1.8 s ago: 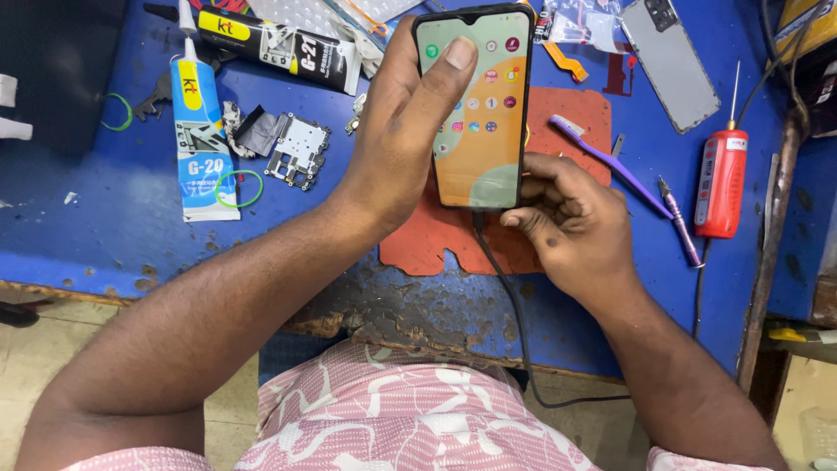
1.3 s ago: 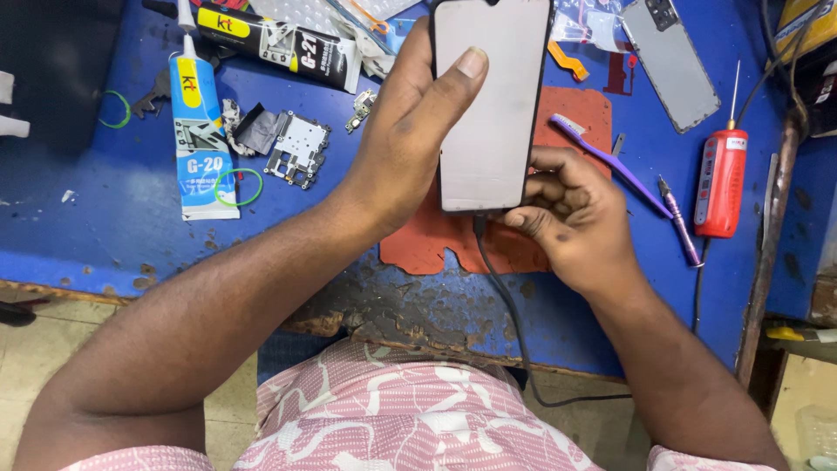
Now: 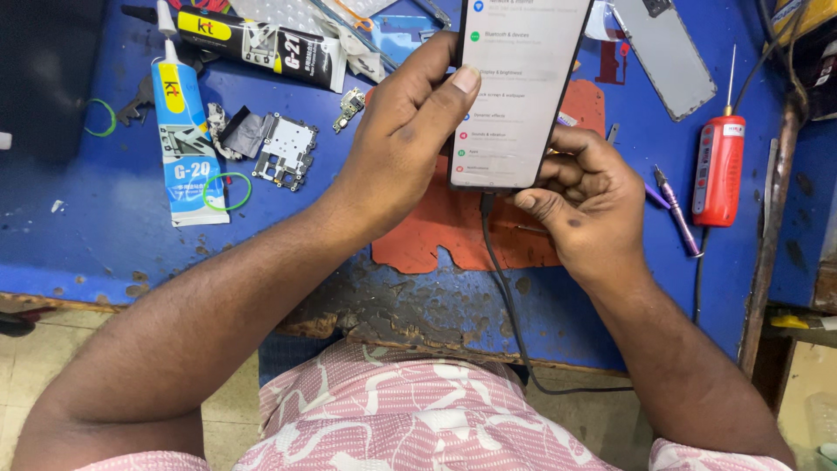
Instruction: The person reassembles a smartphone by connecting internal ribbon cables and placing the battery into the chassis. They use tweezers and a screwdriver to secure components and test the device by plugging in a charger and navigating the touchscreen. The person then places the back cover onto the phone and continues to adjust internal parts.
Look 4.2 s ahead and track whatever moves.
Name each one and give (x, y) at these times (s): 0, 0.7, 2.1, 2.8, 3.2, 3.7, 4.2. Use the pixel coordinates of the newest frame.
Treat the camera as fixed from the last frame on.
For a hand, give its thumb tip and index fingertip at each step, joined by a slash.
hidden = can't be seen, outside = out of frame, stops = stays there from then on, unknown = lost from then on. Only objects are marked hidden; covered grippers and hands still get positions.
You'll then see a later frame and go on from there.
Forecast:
left hand: (467, 77)/(497, 69) (475, 94)/(490, 72) (475, 124)/(495, 65) (479, 119)/(495, 62) (477, 127)/(494, 67) (475, 129)/(497, 66) (457, 135)/(499, 50)

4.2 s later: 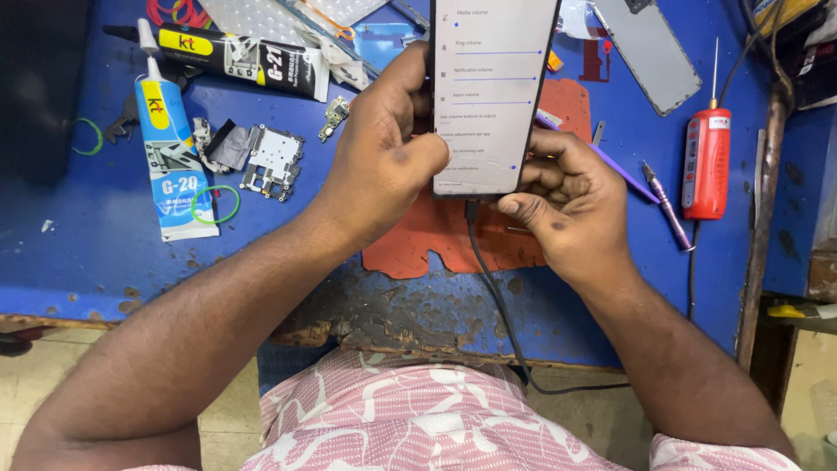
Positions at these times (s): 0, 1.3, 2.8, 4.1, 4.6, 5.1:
smartphone: (489, 89) (451, 102) (446, 112) (502, 158) (439, 220) (427, 223)
black charging cable: (502, 307) (504, 311) (531, 323) (546, 339) stops
light blue phone frame: hidden hidden hidden (386, 21) (386, 21) (423, 46)
left hand: (437, 145)/(473, 60) (462, 137)/(409, 17) (503, 196)/(455, 68) (504, 128)/(517, 93) unknown
right hand: (503, 198)/(516, 143) (503, 205)/(499, 156) (521, 236)/(520, 174) (597, 252)/(582, 164) (506, 258)/(486, 202) (496, 208)/(503, 172)

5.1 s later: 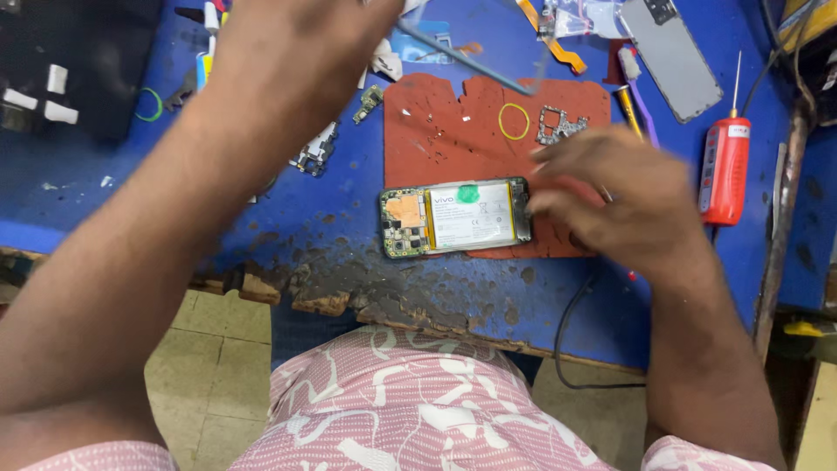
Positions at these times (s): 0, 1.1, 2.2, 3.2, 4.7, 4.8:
smartphone: (456, 217) (454, 195) (453, 193) (452, 190) (445, 196) (444, 196)
light blue phone frame: (471, 46) (467, 179) (463, 193) (452, 186) (440, 198) (439, 198)
left hand: (351, 25)/(373, 12) (401, 245)/(389, 168) (403, 270)/(419, 210) (389, 248)/(426, 232) (393, 259)/(434, 236) (392, 259)/(431, 237)
right hand: (526, 208)/(537, 173) (483, 243)/(470, 208) (487, 244)/(458, 215) (480, 243)/(452, 214) (476, 250)/(454, 222) (476, 249)/(457, 222)

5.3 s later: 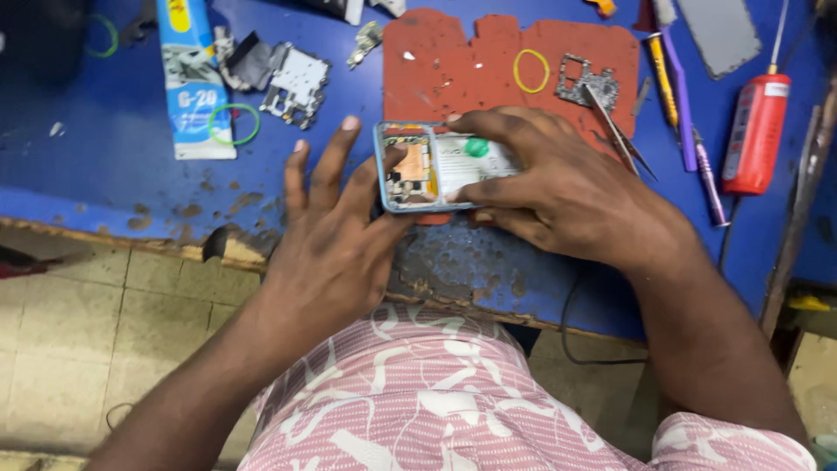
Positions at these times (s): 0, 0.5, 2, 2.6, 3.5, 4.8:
smartphone: (458, 166) (460, 165) (470, 170) stops
light blue phone frame: (451, 166) (452, 162) (478, 151) (486, 147) (487, 135) (477, 154)
black and silver motherboard cover: (284, 81) (284, 81) (284, 81) (291, 80) (305, 77) (433, 169)
left hand: (379, 241)/(419, 213) (392, 233)/(427, 211) (325, 136)/(287, 28) (254, 38)/outside (321, 131)/(250, 19) (402, 212)/(377, 87)
right hand: (483, 226)/(460, 197) (483, 226)/(460, 198) (503, 221)/(486, 166) (516, 214)/(499, 156) (514, 205)/(500, 139) (506, 226)/(471, 186)

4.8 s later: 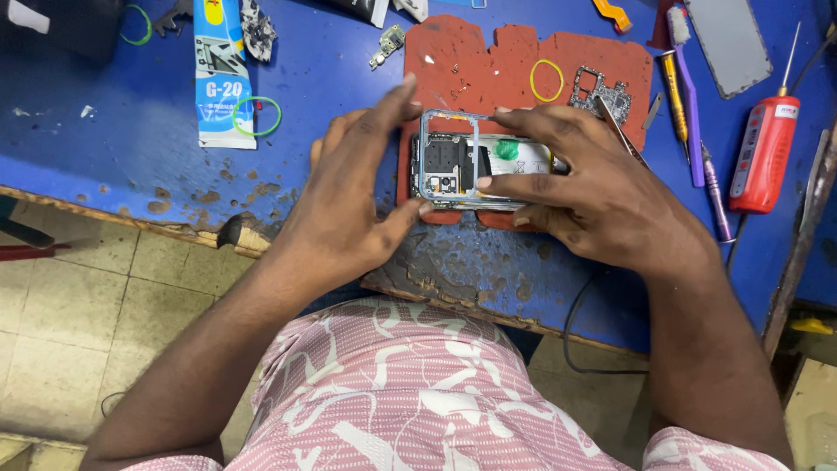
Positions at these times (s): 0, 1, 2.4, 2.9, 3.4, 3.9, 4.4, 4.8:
smartphone: (487, 170) (487, 174) (482, 171) (469, 163) (476, 153) (462, 153) (536, 119) (590, 155)
light blue phone frame: (492, 158) (491, 173) (489, 170) (477, 169) (479, 158) (463, 157) (540, 112) (596, 159)
black and silver motherboard cover: (451, 166) (451, 166) (455, 169) (472, 154) hidden hidden hidden hidden
left hand: (417, 211)/(402, 90) (408, 214)/(404, 81) (433, 221)/(447, 131) (423, 180)/(456, 147) (427, 170)/(455, 137) (437, 162)/(457, 137) (511, 143)/(518, 104) (515, 168)/(577, 135)
right hand: (516, 229)/(485, 187) (530, 229)/(478, 219) (513, 211)/(462, 208) (506, 203)/(478, 154) (507, 165)/(518, 152) (479, 167)/(485, 148) (594, 143)/(619, 130) (579, 172)/(641, 131)

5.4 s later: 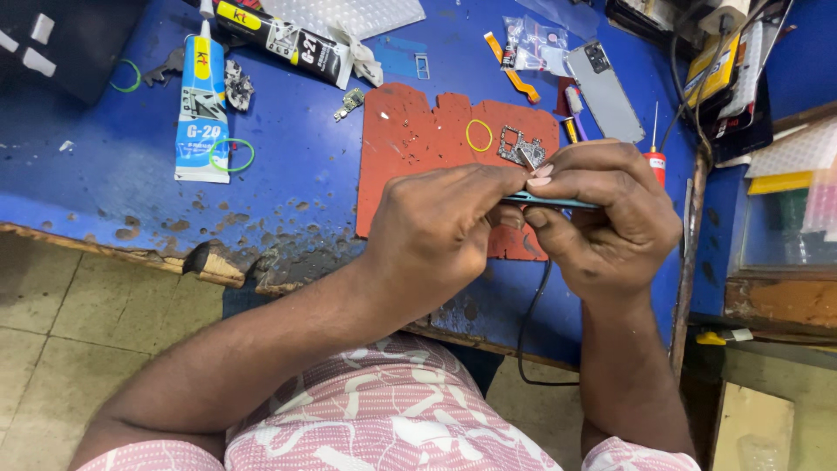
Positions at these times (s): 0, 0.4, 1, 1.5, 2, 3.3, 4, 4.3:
smartphone: (539, 201) (554, 191) (467, 141) (476, 170) (474, 183) (490, 188) (498, 175) (534, 191)
black charging cable: (521, 338) (521, 338) (521, 338) (521, 338) (521, 338) (521, 338) (601, 277) (551, 309)
light blue phone frame: (541, 201) (557, 190) (468, 115) (476, 171) (474, 183) (492, 188) (500, 174) (534, 189)
left hand: (503, 206)/(527, 173) (497, 196)/(541, 162) (412, 136)/(408, 122) (470, 182)/(468, 131) (454, 191)/(456, 173) (470, 214)/(479, 169) (504, 192)/(526, 169) (546, 213)/(549, 177)
right hand: (524, 201)/(546, 181) (551, 198)/(574, 176) (527, 182)/(549, 156) (513, 188)/(530, 173) (491, 194)/(507, 171) (501, 205)/(518, 178) (650, 171)/(654, 167) (553, 195)/(574, 186)

